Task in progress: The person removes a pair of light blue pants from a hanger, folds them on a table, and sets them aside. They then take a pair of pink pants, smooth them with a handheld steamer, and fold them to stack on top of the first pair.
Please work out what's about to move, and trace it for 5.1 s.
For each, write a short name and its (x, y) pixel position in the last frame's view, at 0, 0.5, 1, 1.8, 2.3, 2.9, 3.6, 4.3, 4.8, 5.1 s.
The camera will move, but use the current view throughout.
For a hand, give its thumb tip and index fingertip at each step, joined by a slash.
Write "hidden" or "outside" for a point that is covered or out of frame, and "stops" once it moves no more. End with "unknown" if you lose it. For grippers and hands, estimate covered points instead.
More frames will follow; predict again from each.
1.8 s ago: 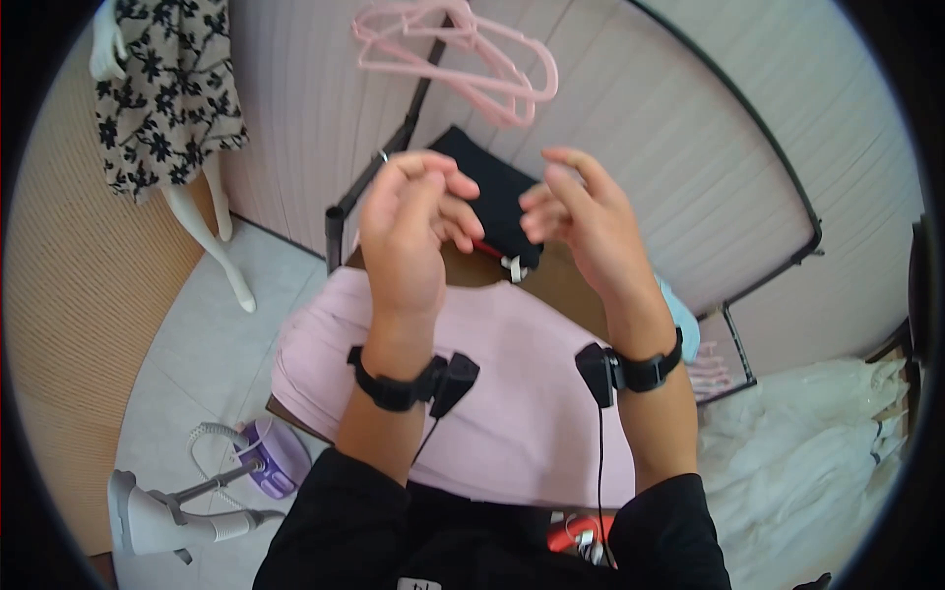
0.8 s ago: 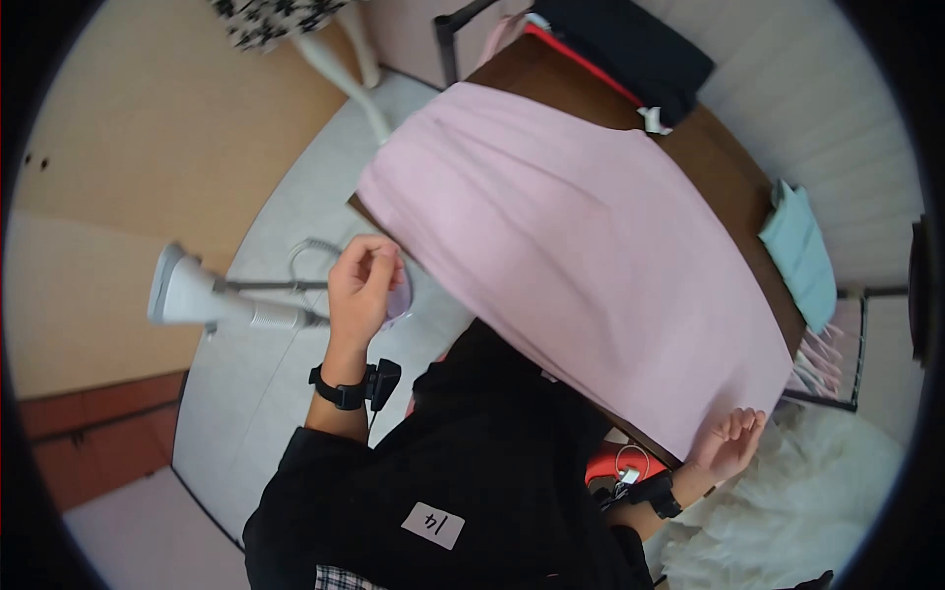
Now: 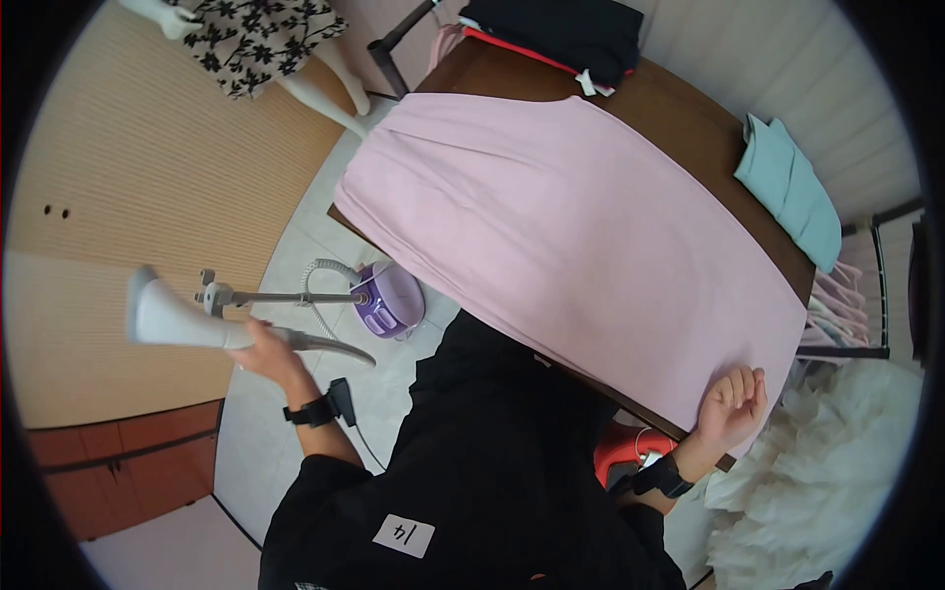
white garment steamer wand: (210, 332) (368, 218) (477, 217) (577, 187) (600, 216) (475, 263) (676, 275) (577, 178) (643, 291) (532, 202)
left hand: (249, 318)/(240, 317) (357, 295)/(337, 238) (446, 265)/(455, 195) (556, 207)/(559, 176) (568, 275)/(570, 195) (504, 254)/(528, 260) (619, 299)/(614, 248) (582, 196)/(572, 149) (608, 321)/(611, 272) (519, 248)/(500, 197)
right hand: (763, 382)/(761, 380) (766, 375)/(761, 370) (750, 235)/(742, 234) (748, 238)/(740, 238) (748, 241)/(739, 237) (729, 251)/(719, 243) (675, 268)/(659, 230) (756, 255)/(767, 239) (736, 260)/(752, 240) (738, 259)/(752, 239)

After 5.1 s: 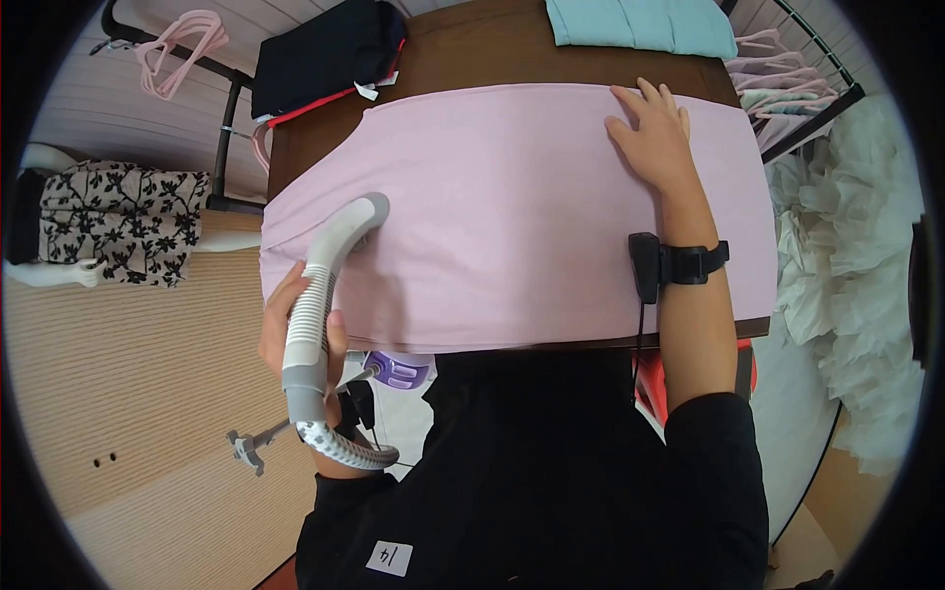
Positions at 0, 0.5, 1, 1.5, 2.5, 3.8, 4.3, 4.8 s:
white garment steamer wand: (322, 265) (470, 379) (702, 250) (776, 286) (765, 323) (624, 292) (501, 245) (362, 313)
left hand: (339, 307)/(304, 278) (482, 427)/(477, 389) (690, 285)/(713, 235) (748, 303)/(782, 273) (733, 336)/(772, 309) (601, 320)/(614, 262) (496, 299)/(491, 247) (402, 367)/(359, 317)
right hand: (617, 120)/(619, 87) (716, 256)/(727, 214) (730, 291)/(749, 265) (743, 312)/(756, 302) (743, 316)/(790, 299) (742, 314)/(763, 287) stops

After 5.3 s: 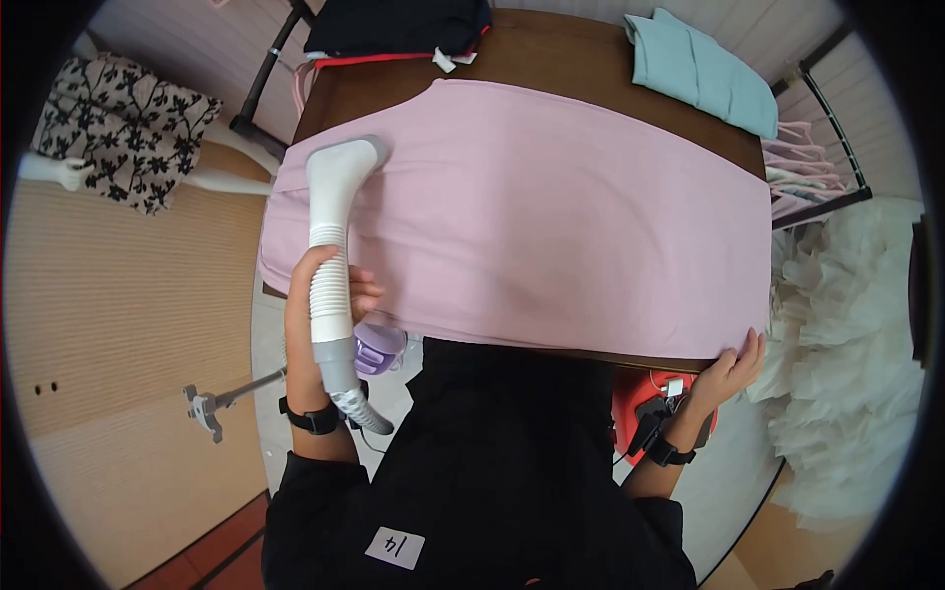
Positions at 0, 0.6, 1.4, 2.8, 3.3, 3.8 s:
white garment steamer wand: (328, 236) (187, 375) (230, 419) (235, 412) stops
pink pants: (524, 221) (524, 221) (524, 221) (524, 221) (529, 212) (548, 218)
left hand: (355, 289)/(335, 242) (232, 391)/(195, 364) (251, 401)/(248, 407) (320, 312)/(317, 303) (325, 315)/(327, 299) (322, 310)/(325, 296)
right hand: (733, 353)/(753, 329) (734, 350)/(751, 328) (733, 349)/(752, 329) (671, 349)/(662, 319) (761, 351)/(762, 327) (782, 336)/(780, 314)

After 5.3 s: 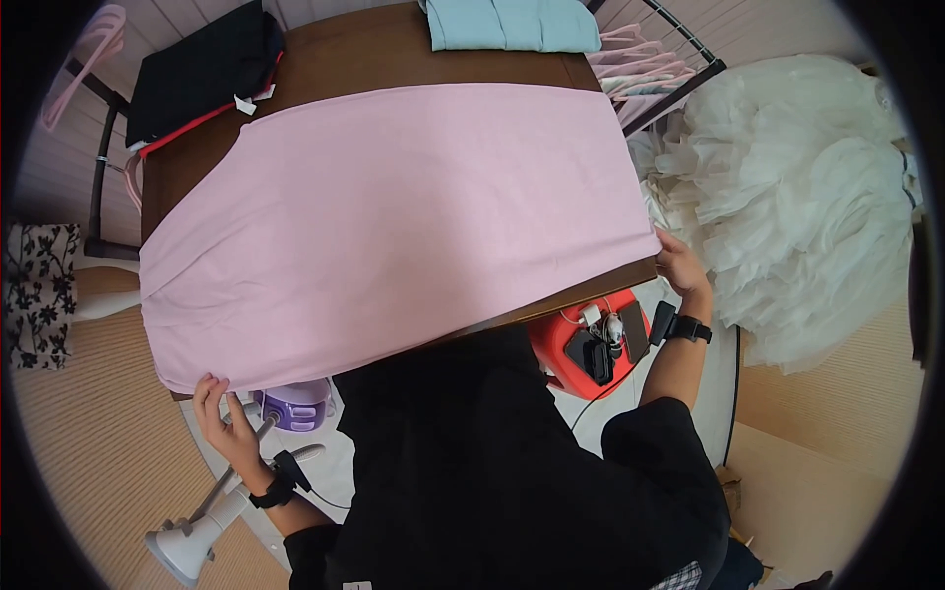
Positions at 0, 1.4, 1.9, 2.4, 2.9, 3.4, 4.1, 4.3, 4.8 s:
pink pants: (399, 221) (416, 213) (375, 219) (328, 232) (363, 220) (375, 222) (370, 241) (370, 239) (355, 245)
left hand: (227, 396)/(223, 383) (230, 394)/(223, 379) (231, 402)/(227, 375) (179, 347)/(177, 328) (250, 144)/(239, 128) (240, 148)/(240, 139) (233, 195)/(227, 187) stops
right hand: (658, 249)/(648, 224) (635, 196)/(619, 196) (661, 217)/(660, 195) (637, 134)/(632, 122) (518, 98)/(506, 96) (531, 94)/(526, 85) (549, 105)/(545, 78) (547, 105)/(540, 76) (569, 101)/(558, 89)

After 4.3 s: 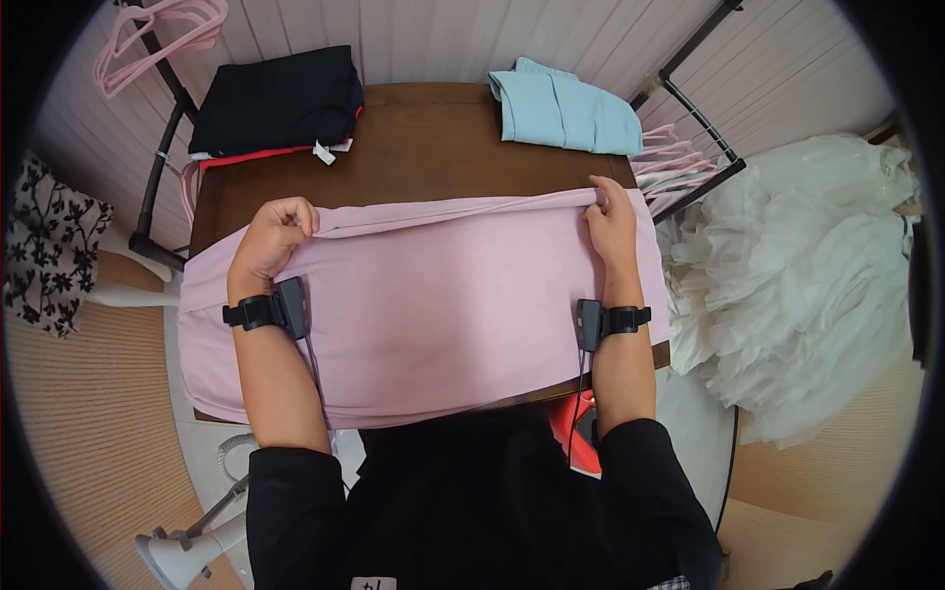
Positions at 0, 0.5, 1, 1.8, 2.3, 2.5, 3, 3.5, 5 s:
pink pants: (431, 310) (416, 312) (416, 314) (426, 316) (437, 311) (435, 311) (412, 319) (392, 321) (409, 310)
left hand: (305, 242)/(304, 234) (306, 239)/(304, 228) (307, 235)/(307, 226) (303, 233)/(304, 221) (307, 230)/(307, 220) (306, 230)/(306, 222) (285, 233)/(296, 230) (262, 223)/(267, 206) (318, 221)/(327, 217)
right hand: (595, 207)/(593, 180) (614, 205)/(605, 191) (666, 223)/(664, 212) (683, 232)/(680, 223) (680, 221)/(679, 216) (679, 224)/(676, 220) (681, 251)/(678, 239) (578, 265)/(579, 229) (576, 274)/(577, 235)

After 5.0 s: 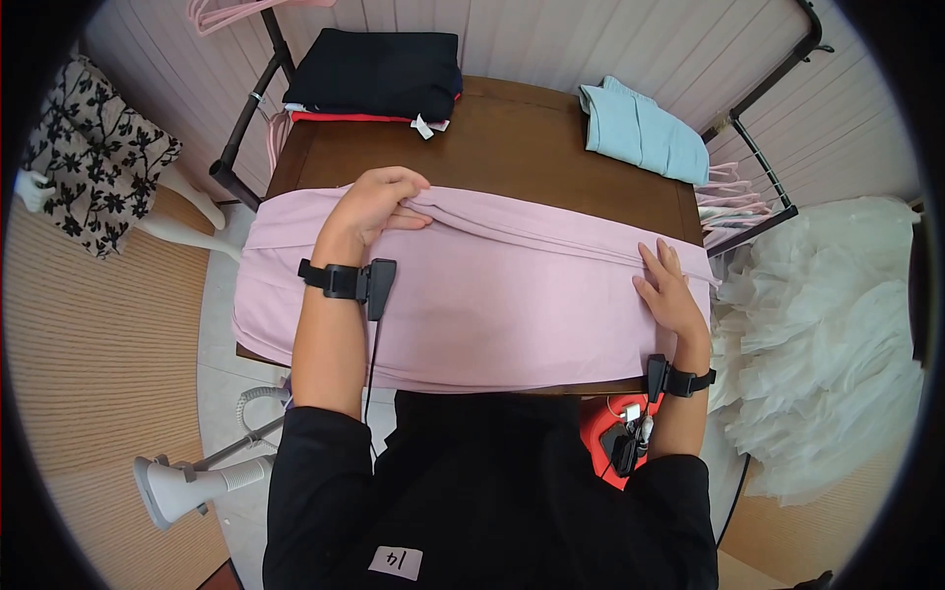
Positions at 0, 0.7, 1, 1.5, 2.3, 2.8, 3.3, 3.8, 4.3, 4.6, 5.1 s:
left hand: (416, 186)/(423, 185) (435, 263)/(419, 214) (443, 258)/(425, 205) (495, 244)/(483, 196) (494, 244)/(480, 193) (523, 238)/(502, 188) (511, 227)/(492, 182) (426, 215)/(414, 174) (407, 212)/(404, 172) (569, 243)/(569, 202) (573, 251)/(576, 208)

